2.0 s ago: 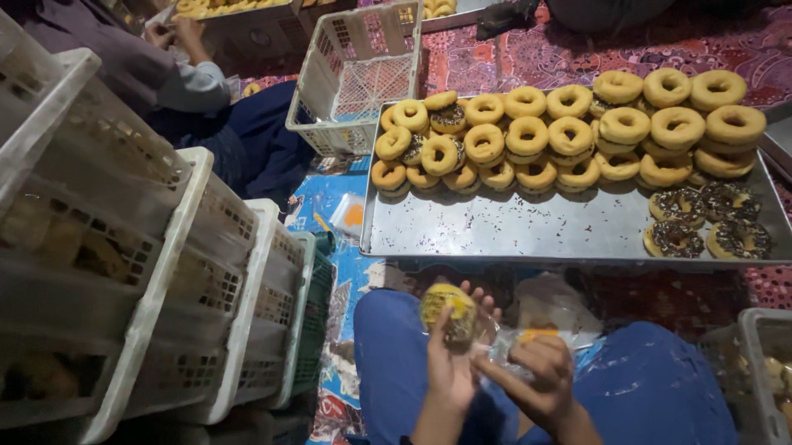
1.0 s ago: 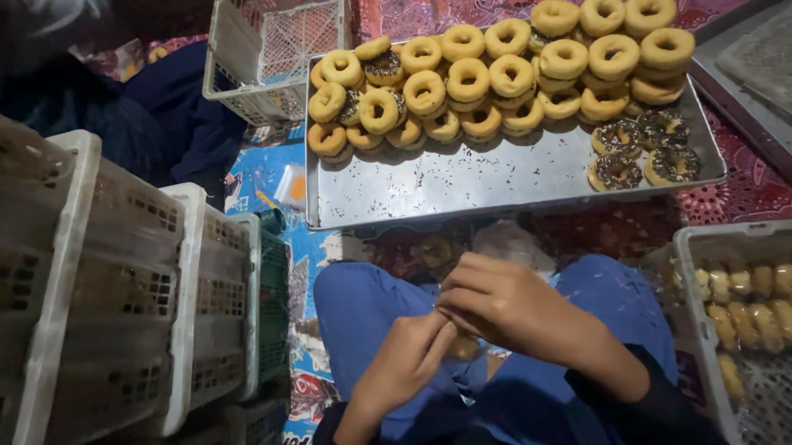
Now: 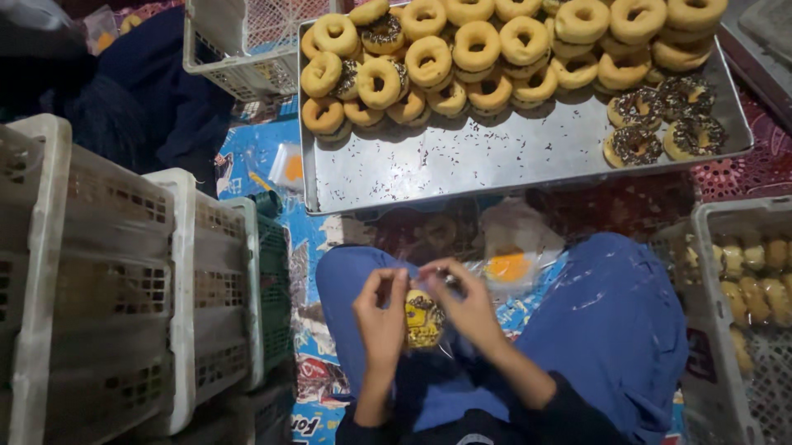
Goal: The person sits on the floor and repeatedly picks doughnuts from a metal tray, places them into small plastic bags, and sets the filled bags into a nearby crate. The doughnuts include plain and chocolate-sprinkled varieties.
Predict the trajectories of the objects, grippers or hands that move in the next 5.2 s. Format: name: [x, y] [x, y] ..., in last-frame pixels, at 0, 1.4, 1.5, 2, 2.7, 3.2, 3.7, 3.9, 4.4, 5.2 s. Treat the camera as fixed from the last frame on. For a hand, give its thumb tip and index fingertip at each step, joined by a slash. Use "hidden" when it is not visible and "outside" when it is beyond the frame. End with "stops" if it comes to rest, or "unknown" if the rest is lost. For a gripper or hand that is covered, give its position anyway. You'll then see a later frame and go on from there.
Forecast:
chocolate-sprinkled doughnut in clear bag: [422, 320] [392, 300] [396, 298] hidden hidden hidden hidden hidden hidden hidden
chocolate-sprinkled doughnut: [632, 147] [632, 147] [632, 147] [632, 147] [632, 147] [632, 147] [632, 147] [644, 130] [534, 275] [510, 333]
clear plastic bag with yellow logo: hidden hidden hidden hidden [588, 245] [560, 262] [401, 242] [431, 245] [440, 227] [509, 325]
clear plastic bag with yellow logo: hidden hidden hidden hidden [562, 220] [542, 148] stops
left hand: [403, 274]/[406, 279] [369, 302]/[365, 306] [374, 299]/[370, 305] [425, 238]/[419, 237] [560, 277]/[574, 265] [537, 256]/[497, 217] [375, 230]/[378, 218] [401, 232]/[404, 209] [411, 229]/[424, 201] [498, 297]/[501, 285]
right hand: [426, 283]/[424, 273] [415, 300]/[417, 304] [454, 301]/[462, 302] [510, 236]/[509, 220] [576, 275]/[581, 241] [541, 295]/[549, 254] [677, 217]/[702, 195] [618, 145]/[702, 102] [543, 300]/[614, 222] [507, 287]/[508, 267]

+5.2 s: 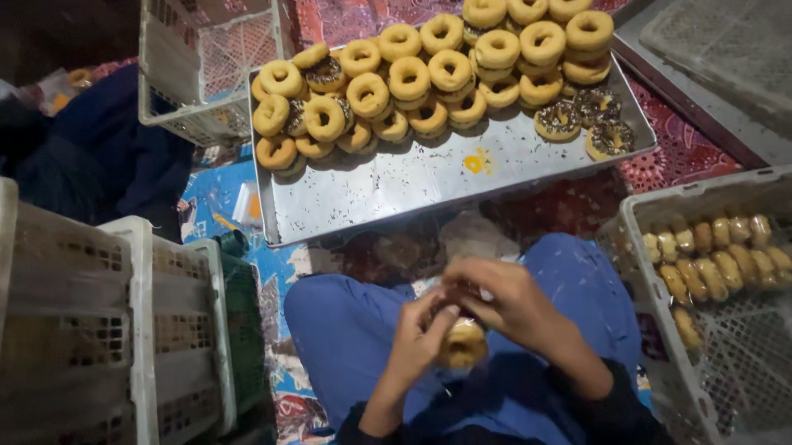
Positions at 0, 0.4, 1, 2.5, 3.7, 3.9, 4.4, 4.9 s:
chocolate-sprinkled doughnut in clear bag: hidden hidden hidden hidden [424, 265] [494, 323] [761, 325] [727, 318]
doughnut in clear bag: hidden hidden hidden hidden [430, 257] [503, 299] outside [756, 312]
chocolate-sprinkled doughnut: [463, 342] [448, 333] [404, 332] [364, 327] [418, 273] [489, 344] [738, 332] [705, 324]
clear plastic bag with yellow logo: [460, 334] [445, 327] [402, 339] [360, 324] hidden hidden hidden hidden
left hand: [450, 308]/[452, 297] [434, 316]/[440, 308] [375, 303]/[383, 285] [330, 292]/[336, 291] [418, 260]/[410, 276] [494, 348]/[481, 277] [532, 248]/[513, 232] [604, 375]/[612, 355]
right hand: [451, 297]/[449, 279] [452, 305]/[452, 288] [399, 321]/[395, 286] [372, 291]/[372, 292] [420, 261]/[432, 251] [494, 345]/[523, 288] [721, 325]/outside [720, 310]/[771, 310]

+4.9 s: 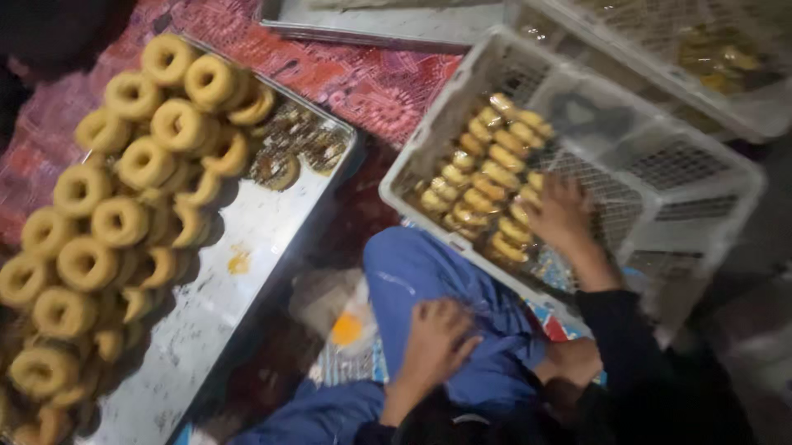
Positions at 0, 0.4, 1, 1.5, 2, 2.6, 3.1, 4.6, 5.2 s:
chocolate-sprinkled doughnut in clear bag: [530, 198] [523, 215] stops
doughnut in clear bag: [538, 183] [530, 201] stops
chocolate-sprinkled doughnut: [275, 167] [275, 167] [275, 167] [275, 167] [275, 167] [275, 167] [262, 167] outside outside
clear plastic bag with yellow logo: [239, 261] [239, 261] [229, 277] [217, 371] [289, 421] [272, 372] [183, 440] outside outside
left hand: [479, 344]/[472, 322] outside outside outside [274, 408]/[292, 393] outside outside outside outside
right hand: [518, 201]/[547, 170] [448, 320]/[418, 293] [218, 295]/[200, 278] [184, 363]/[161, 334] outside [299, 406]/[256, 404] [250, 193]/[259, 130] outside outside

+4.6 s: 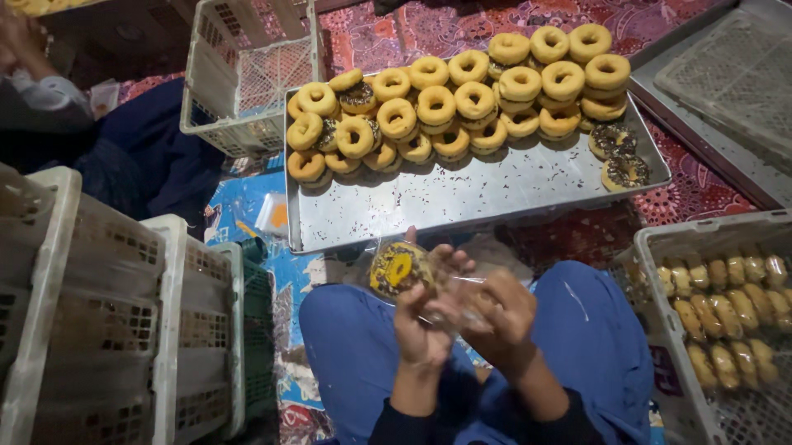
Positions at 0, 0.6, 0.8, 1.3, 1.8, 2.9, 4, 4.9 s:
chocolate-sprinkled doughnut: [401, 271] [471, 358] [466, 359] [396, 295] [405, 371] [365, 336] [432, 268] [432, 268]
clear plastic bag with yellow logo: [408, 272] [468, 348] [464, 353] [396, 294] [403, 373] [366, 338] [432, 268] [432, 268]
stack of clear plastic bags: [481, 304] [481, 304] [481, 304] [481, 304] [481, 304] [481, 304] [478, 307] [472, 327]
left hand: [421, 292]/[413, 236] [451, 326]/[459, 328] [449, 334]/[450, 337] [392, 328]/[371, 297] [389, 318]/[407, 317] [345, 353]/[343, 357] [466, 317]/[457, 318] [453, 304]/[457, 310]
right hand: [437, 312]/[460, 293] [454, 325]/[444, 300] [464, 333]/[450, 308] [417, 340]/[412, 281] [400, 367]/[403, 307] [395, 346]/[396, 346] [488, 291]/[491, 290] [475, 303]/[486, 272]

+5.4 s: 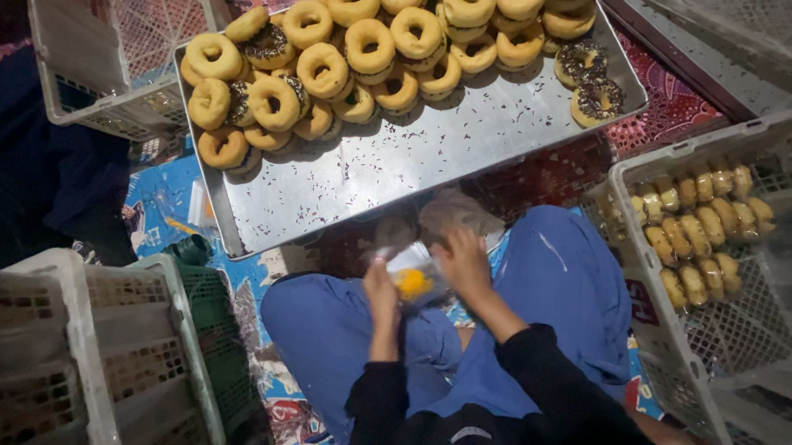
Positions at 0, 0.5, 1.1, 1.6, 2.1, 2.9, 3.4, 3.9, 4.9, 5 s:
chocolate-sprinkled doughnut: [596, 101] [596, 101] [596, 101] [596, 101] [596, 101] [596, 101] [596, 101] [596, 101] [547, 135] [480, 231]
clear plastic bag with yellow logo: hidden hidden hidden hidden hidden hidden hidden [473, 249] [380, 223] [385, 229]
stack of clear plastic bags: [412, 281] [378, 290] [380, 291] [383, 290] [380, 291] [451, 264] stops
packet of spare plastic bags: [454, 218] [457, 229] [455, 221] [472, 250] [452, 244] [451, 223] stops
left hand: [379, 261]/[390, 253] [351, 265]/[356, 273] [352, 263]/[360, 265] [353, 261]/[361, 267] [351, 265]/[361, 263] [429, 242]/[436, 241] [434, 242]/[442, 253] [479, 236]/[481, 234] [342, 219]/[356, 202] [350, 223]/[362, 204]
right hand: [436, 250]/[443, 235] [443, 248]/[455, 242] [457, 241]/[465, 239] [482, 227]/[486, 205] [446, 223]/[452, 210] [452, 242]/[460, 219] [444, 258]/[449, 244] [480, 266]/[475, 256] [532, 159]/[591, 84] [489, 261]/[553, 162]

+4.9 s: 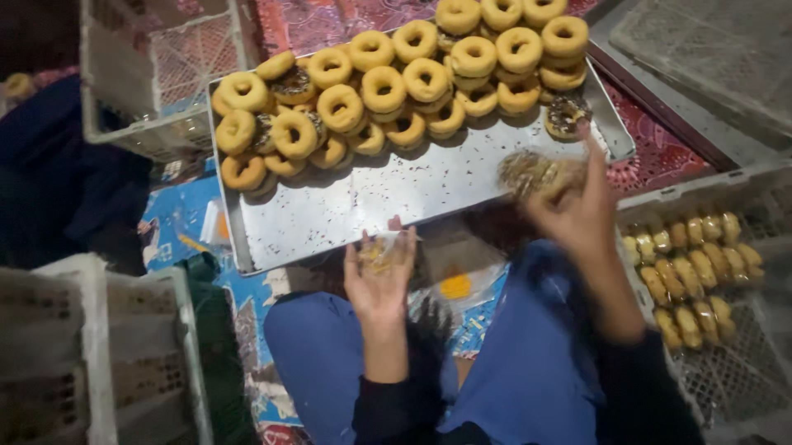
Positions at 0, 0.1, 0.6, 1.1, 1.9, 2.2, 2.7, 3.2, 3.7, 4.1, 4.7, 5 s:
chocolate-sprinkled doughnut: [542, 179] [478, 264] [387, 285] [439, 386] [379, 329] [389, 365] [360, 338] [361, 309] hidden hidden hidden hidden
clear plastic bag with yellow logo: [384, 253] [387, 260] [375, 281] [439, 382] [379, 329] [387, 365] [358, 331] [361, 311] hidden hidden hidden hidden
clear plastic bag with yellow logo: hidden hidden hidden hidden hidden hidden hidden hidden hidden hidden [447, 260] [389, 265]
left hand: [347, 248]/[362, 233] [355, 252]/[367, 235] [363, 274]/[352, 251] [423, 336]/[433, 333] [368, 360]/[336, 331] [357, 327]/[369, 329] [327, 319]/[327, 320] [342, 317]/[339, 323] [405, 285]/[394, 282] [431, 318]/[420, 305] [401, 239]/[401, 227] [345, 253]/[357, 242]
right hand: [529, 200]/[582, 136] [486, 295]/[547, 204] [413, 323]/[402, 312] [424, 342]/[412, 322] [393, 360]/[397, 292] [396, 368]/[390, 310] [382, 304]/[380, 308] [458, 300]/[454, 284] [447, 267]/[445, 246] [452, 269]/[448, 261] [469, 293]/[467, 246] [556, 127]/[603, 92]

